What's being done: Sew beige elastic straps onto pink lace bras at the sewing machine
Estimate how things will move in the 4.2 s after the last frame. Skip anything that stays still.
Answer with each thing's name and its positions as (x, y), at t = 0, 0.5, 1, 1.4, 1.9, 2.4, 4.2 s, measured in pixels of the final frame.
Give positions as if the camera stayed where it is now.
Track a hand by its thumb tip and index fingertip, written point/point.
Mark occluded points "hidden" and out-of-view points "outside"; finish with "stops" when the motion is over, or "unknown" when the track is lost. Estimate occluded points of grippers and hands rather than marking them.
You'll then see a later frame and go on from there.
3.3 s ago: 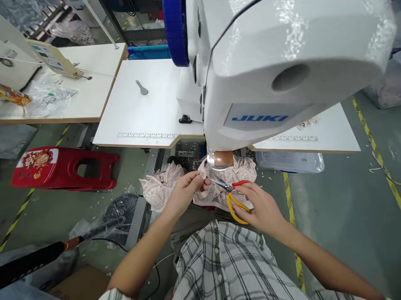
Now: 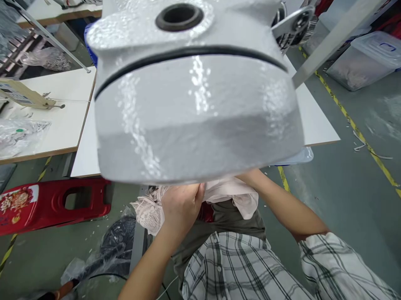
pink lace bra piece: (229, 192) (229, 194) (229, 193) (226, 187) (229, 186) (231, 187) (172, 224)
left hand: (202, 182)/(201, 178) (201, 184)/(200, 177) (198, 184)/(197, 175) (198, 185)/(198, 181) (209, 187)/(211, 183) (208, 191)/(209, 187) (218, 277)/(207, 271)

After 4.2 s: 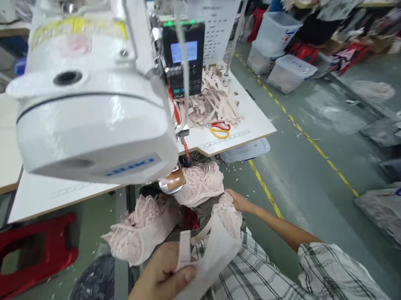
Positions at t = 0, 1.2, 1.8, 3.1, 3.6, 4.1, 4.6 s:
pink lace bra piece: (219, 238) (204, 234) (195, 230) (186, 211) (187, 216) (190, 199) (189, 196)
beige elastic strap: hidden (220, 129) (190, 206) hidden hidden hidden hidden
left hand: (188, 266)/(185, 270) (191, 208)/(180, 224) (189, 211)/(182, 226) (172, 187)/(177, 179) (172, 188)/(176, 178) (168, 191)/(173, 183) (167, 193)/(171, 187)
right hand: (225, 199)/(224, 195) (212, 126)/(217, 132) (183, 210)/(182, 212) unknown

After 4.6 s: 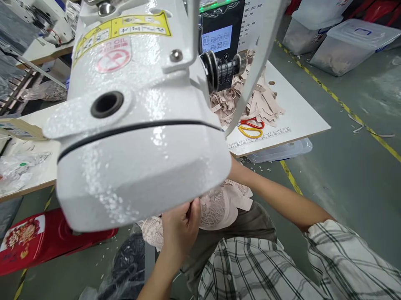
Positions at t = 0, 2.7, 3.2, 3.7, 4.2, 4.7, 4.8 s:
pink lace bra piece: (219, 207) (210, 204) (209, 202) (211, 202) (207, 232) (211, 213) (210, 216)
beige elastic strap: hidden hidden hidden hidden (160, 220) (136, 227) (164, 234)
left hand: (195, 200)/(198, 193) (174, 192)/(183, 190) (179, 190)/(183, 191) (177, 189)/(184, 190) (111, 207)/(112, 220) (82, 216)/(88, 224) (137, 208)/(144, 215)
right hand: (198, 161)/(198, 162) (210, 183)/(214, 175) (212, 192)/(213, 181) (224, 198)/(222, 198) (234, 225)/(233, 228) (250, 190)/(253, 184) (232, 198)/(234, 197)

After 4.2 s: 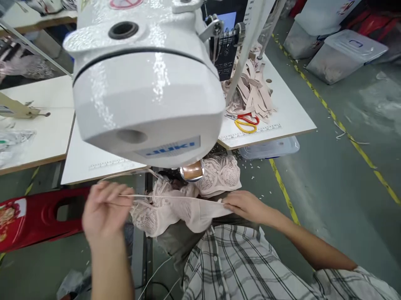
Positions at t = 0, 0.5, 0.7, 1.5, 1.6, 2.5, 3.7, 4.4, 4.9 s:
pink lace bra piece: (197, 210) (203, 195) (201, 197) (200, 197) (195, 196) (182, 194) (188, 193) (193, 194) (194, 193)
beige elastic strap: (154, 197) (129, 205) (156, 211) hidden hidden (198, 226) (201, 216) hidden hidden
left hand: (105, 181)/(106, 193) (74, 191)/(79, 198) (131, 185)/(138, 193) (209, 206)/(208, 208) (198, 196)/(208, 203) (189, 194)/(191, 199) (199, 200)/(196, 199) (200, 200)/(201, 201) (203, 199)/(198, 205)
right hand: (223, 206)/(222, 210) (240, 176)/(243, 173) (223, 183)/(224, 183) (200, 186)/(201, 187) (193, 195)/(195, 195) (220, 182)/(218, 183) (202, 199)/(202, 202) (209, 196)/(209, 193) (206, 199)/(206, 197)

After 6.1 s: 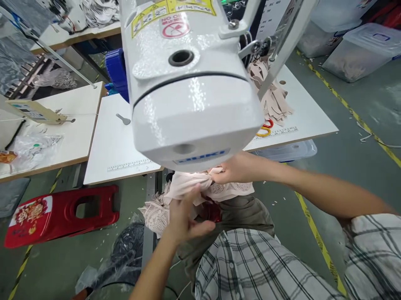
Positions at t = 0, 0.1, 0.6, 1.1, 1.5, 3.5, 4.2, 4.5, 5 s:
pink lace bra piece: (191, 183) (191, 183) (196, 183) (196, 185) (200, 183) (206, 183) (222, 211) (215, 197) (213, 193)
beige elastic strap: hidden hidden hidden hidden hidden hidden (206, 198) (208, 213) hidden
left hand: (210, 222)/(197, 182) (210, 206)/(206, 183) (205, 192)/(208, 177) (208, 193)/(210, 175) (203, 191)/(209, 177) (212, 187)/(198, 168) (223, 213)/(224, 213) (213, 195)/(211, 206) (210, 192)/(211, 201)
right hand: (215, 177)/(224, 179) (215, 175)/(226, 173) (213, 173)/(212, 173) (220, 174)/(209, 176) (222, 170)/(211, 163) (211, 150)/(209, 140) (225, 222)/(228, 231) (215, 196)/(209, 194) (210, 198)/(208, 199)

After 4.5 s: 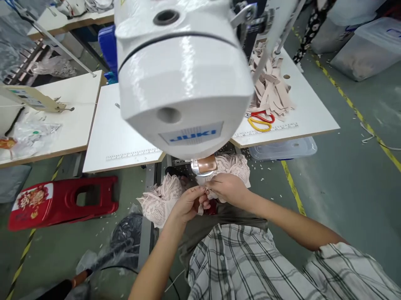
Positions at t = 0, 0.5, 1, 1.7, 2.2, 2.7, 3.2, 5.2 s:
red and yellow handled scissors: (259, 121) (259, 121) (258, 118) (225, 198) (227, 202) (217, 200) hidden hidden
pink lace bra piece: (210, 188) (209, 185) (214, 186) (203, 186) (198, 188) (197, 187) (200, 186) (216, 179)
left hand: (208, 185)/(206, 196) (206, 183)/(206, 192) (210, 183)/(208, 189) (202, 183)/(201, 191) (194, 184)/(192, 195) (194, 183)/(193, 194) (191, 181)/(193, 191) (206, 180)/(202, 163)
right hand: (210, 187)/(205, 186) (206, 189)/(203, 190) (256, 121)/(255, 118) (229, 201)/(224, 192) (232, 209)/(227, 195) (219, 201)/(214, 192) (243, 147)/(243, 146) unknown

